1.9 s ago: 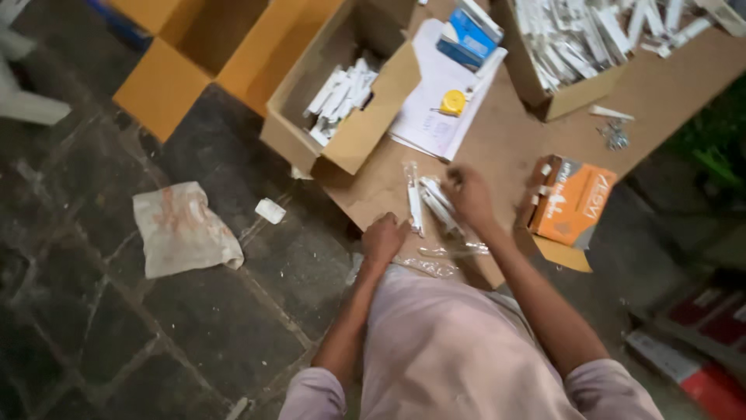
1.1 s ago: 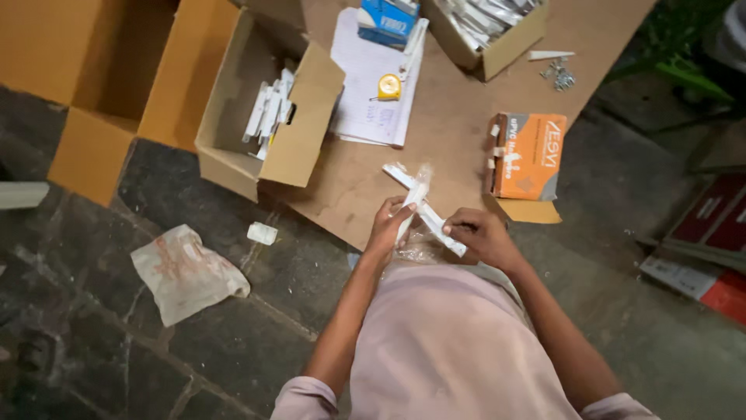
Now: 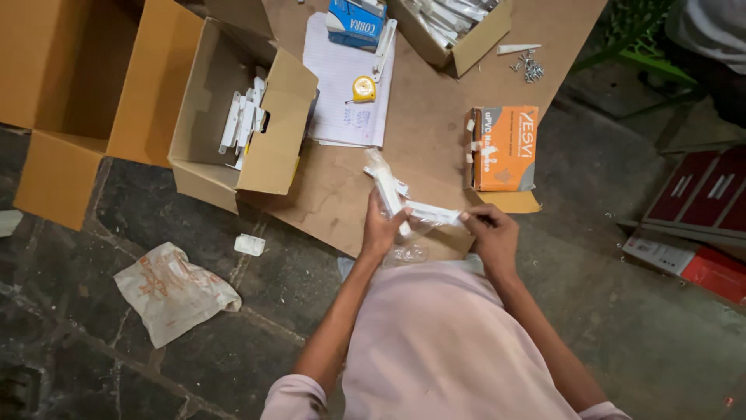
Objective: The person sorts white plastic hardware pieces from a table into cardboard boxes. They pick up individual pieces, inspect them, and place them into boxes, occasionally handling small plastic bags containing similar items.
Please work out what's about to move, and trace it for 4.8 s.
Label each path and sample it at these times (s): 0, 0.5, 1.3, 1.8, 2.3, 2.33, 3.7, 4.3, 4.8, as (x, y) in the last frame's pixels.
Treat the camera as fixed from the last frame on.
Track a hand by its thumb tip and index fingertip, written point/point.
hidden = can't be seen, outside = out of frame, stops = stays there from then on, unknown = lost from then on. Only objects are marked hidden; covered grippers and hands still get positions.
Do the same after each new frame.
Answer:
white window latch: (389, 195) (387, 193) (388, 194) (388, 203) (388, 203) (388, 203) (390, 165) (431, 202) (463, 229)
white window latch: (434, 213) (411, 223) (418, 197) (439, 177) (501, 225) (501, 227) (341, 203) (378, 194) (351, 192)
left hand: (406, 209)/(388, 183) (395, 212)/(385, 191) (387, 213)/(376, 187) (427, 183)/(423, 169) (461, 236)/(454, 213) (463, 241)/(457, 217) (377, 208)/(371, 199) (400, 209)/(402, 203) (436, 240)/(442, 223)
right hand: (461, 217)/(464, 214) (428, 242)/(429, 236) (440, 216)/(447, 211) (487, 205)/(493, 198) (490, 209)/(483, 206) (489, 208)/(481, 208) (405, 173)/(406, 171) (472, 195)/(468, 189) (451, 203)/(436, 210)

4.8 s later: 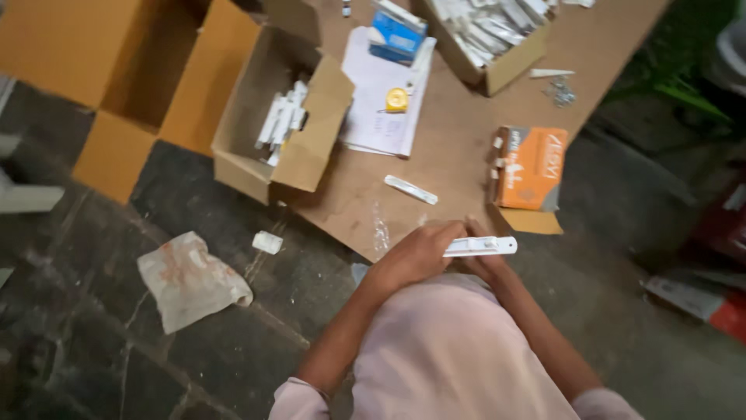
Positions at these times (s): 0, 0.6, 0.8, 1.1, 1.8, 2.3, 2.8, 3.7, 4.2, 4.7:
white window latch: (480, 246) (454, 225) (463, 224) (438, 222) hidden hidden hidden hidden hidden hidden
white window latch: (376, 192) (344, 187) (356, 192) (383, 199) hidden hidden hidden hidden hidden hidden
white window latch: (410, 189) (410, 189) (410, 189) (410, 189) (410, 189) (401, 194) (422, 227) (415, 225) (420, 236) (434, 215)
left hand: (452, 250)/(459, 234) (358, 196)/(362, 187) (378, 205)/(379, 201) (397, 207)/(387, 216) (182, 104)/(125, 99) (380, 229)/(366, 215) (408, 215)/(404, 202) (391, 202)/(415, 209) (409, 224)/(424, 237) (429, 249)/(432, 216)
right hand: (470, 220)/(455, 226) (466, 231)/(453, 236) (472, 232)/(457, 234) (438, 223)/(425, 222) (380, 157)/(381, 153) (414, 209)/(415, 199) (437, 249)/(439, 233) (432, 243)/(432, 236) (536, 233)/(533, 233) (473, 215)/(467, 206)

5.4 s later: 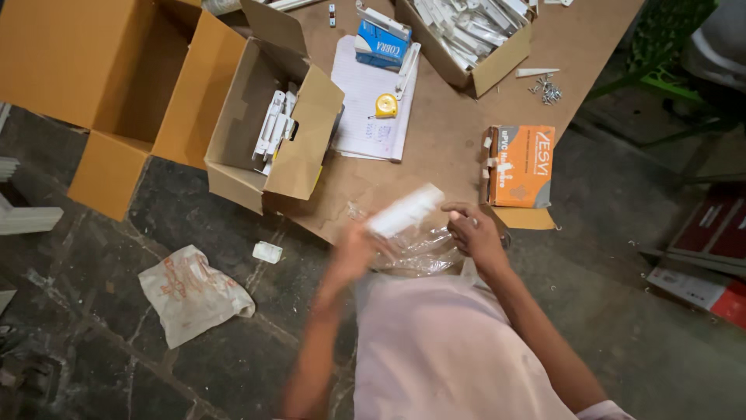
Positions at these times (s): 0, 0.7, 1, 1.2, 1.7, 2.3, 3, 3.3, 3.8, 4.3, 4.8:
white window latch: (407, 68) (407, 68) (407, 68) (407, 68) (387, 89) (421, 212) (437, 259) (437, 262) (453, 271) (448, 269) (441, 269)
white window latch: (384, 21) (384, 21) (384, 21) (384, 21) (382, 38) (498, 190) (494, 278) (485, 275) (475, 270) (462, 268) (453, 263)
left hand: (377, 242)/(382, 206) (257, 159)/(237, 140) (356, 133)/(352, 115) (398, 98)/(379, 88) (385, 101)/(379, 93) (421, 200)/(419, 173) (427, 215)/(457, 211) (429, 218)/(457, 212) (451, 228)/(481, 224) (448, 227)/(476, 224) (438, 226)/(467, 227)
right hand: (458, 216)/(451, 220) (451, 218)/(455, 198) (459, 179)/(459, 170) (431, 128)/(432, 116) (391, 54)/(397, 42) (501, 201)/(516, 174) (503, 248)/(482, 246) (505, 250)/(482, 249) (489, 249)/(471, 240) (471, 250)/(456, 239) (459, 251)/(458, 251)

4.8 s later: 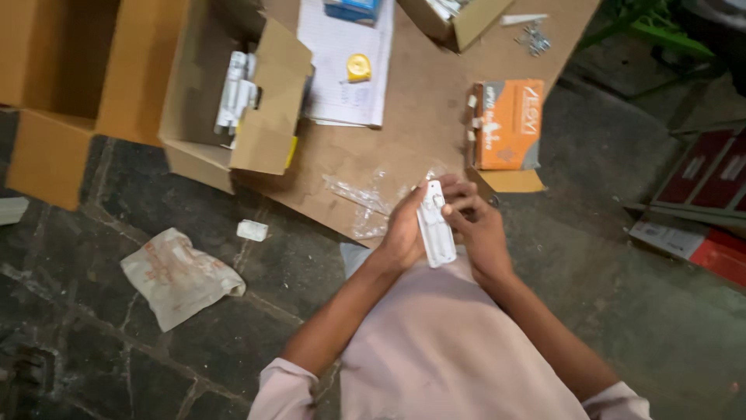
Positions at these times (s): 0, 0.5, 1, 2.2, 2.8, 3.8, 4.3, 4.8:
white window latch: (428, 230) (218, 111) hidden hidden hidden hidden hidden hidden
white window latch: (441, 223) (224, 104) hidden hidden hidden hidden hidden hidden
small cardboard box full of white latches: (452, 15) (452, 15) (452, 15) (415, 26) (394, 120) stops
bunch of clear plastic wrappers: (367, 201) (367, 201) (367, 201) (367, 201) (367, 201) (364, 204) (360, 216) (357, 203)
left hand: (423, 184)/(454, 184) (187, 45)/(205, 41) (224, 114)/(220, 123) (191, 97)/(187, 91) (346, 179)/(323, 164) (358, 200)/(352, 183) (343, 218)/(319, 201) (353, 235)/(335, 194)
right hand: (446, 210)/(445, 210) (469, 188)/(462, 204) (457, 164)/(454, 170) (430, 79)/(446, 65) (445, 198)/(463, 174) (378, 212)/(375, 197) (416, 240)/(418, 207) (410, 231)/(419, 211)

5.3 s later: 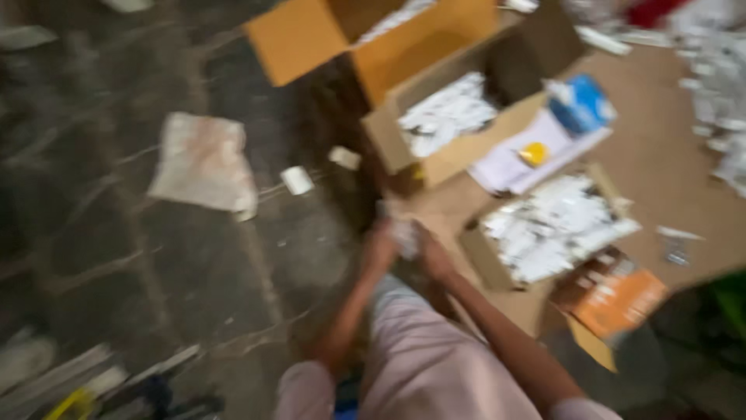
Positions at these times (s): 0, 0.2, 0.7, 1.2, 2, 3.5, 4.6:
bunch of clear plastic wrappers: (403, 231) (350, 208) stops
white window latch: hidden hidden hidden hidden (505, 314) (522, 322) (498, 333)
white window latch: hidden hidden hidden hidden (529, 331) (536, 330) (514, 342)
white window latch: hidden hidden hidden hidden (533, 352) (555, 369) (566, 371)
left hand: (395, 233)/(390, 217) (357, 221)/(338, 207) (431, 246)/(433, 216) (480, 254)/(480, 240) (509, 335)/(518, 298) (541, 340)/(538, 321) (515, 344)/(517, 332)
right hand: (415, 249)/(417, 219) (428, 247)/(428, 221) (522, 225)/(515, 209) (474, 262)/(504, 244) (516, 352)/(515, 336) (529, 355)/(531, 348) (605, 360)/(591, 357)

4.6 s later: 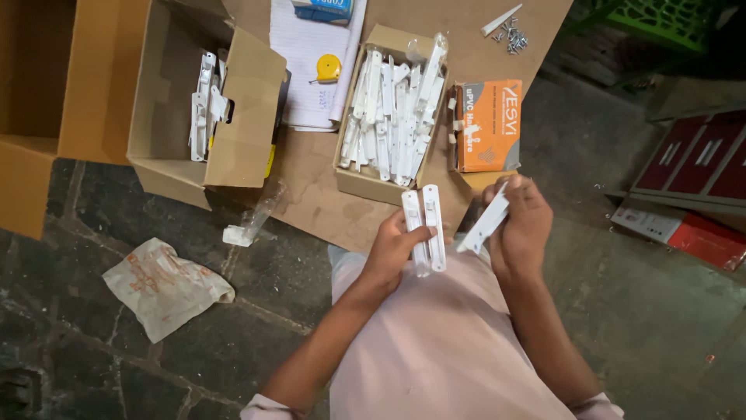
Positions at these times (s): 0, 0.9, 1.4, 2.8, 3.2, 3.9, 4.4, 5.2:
white window latch: (415, 231) (371, 214) (360, 214) (169, 87) hidden hidden hidden hidden
white window latch: (434, 228) (386, 207) (374, 205) (177, 74) hidden hidden hidden hidden
white window latch: (487, 218) (443, 221) (432, 201) (185, 61) hidden hidden hidden hidden
white latch in clear sleeve: (431, 68) (431, 68) (431, 68) (431, 68) (431, 68) (412, 166) (401, 221) (364, 209)
left hand: (432, 230)/(434, 214) (381, 205)/(380, 190) (370, 208)/(370, 196) (210, 103)/(188, 87) (64, 59)/(39, 51) (365, 160)/(383, 160) (412, 188)/(417, 186) (358, 209)/(364, 182)
right hand: (514, 180)/(501, 188) (436, 217)/(449, 196) (443, 201)/(456, 186) (417, 221)/(414, 205) (412, 169)/(417, 157) (401, 137)/(404, 117) (432, 163)/(433, 142) (405, 177)/(391, 151)

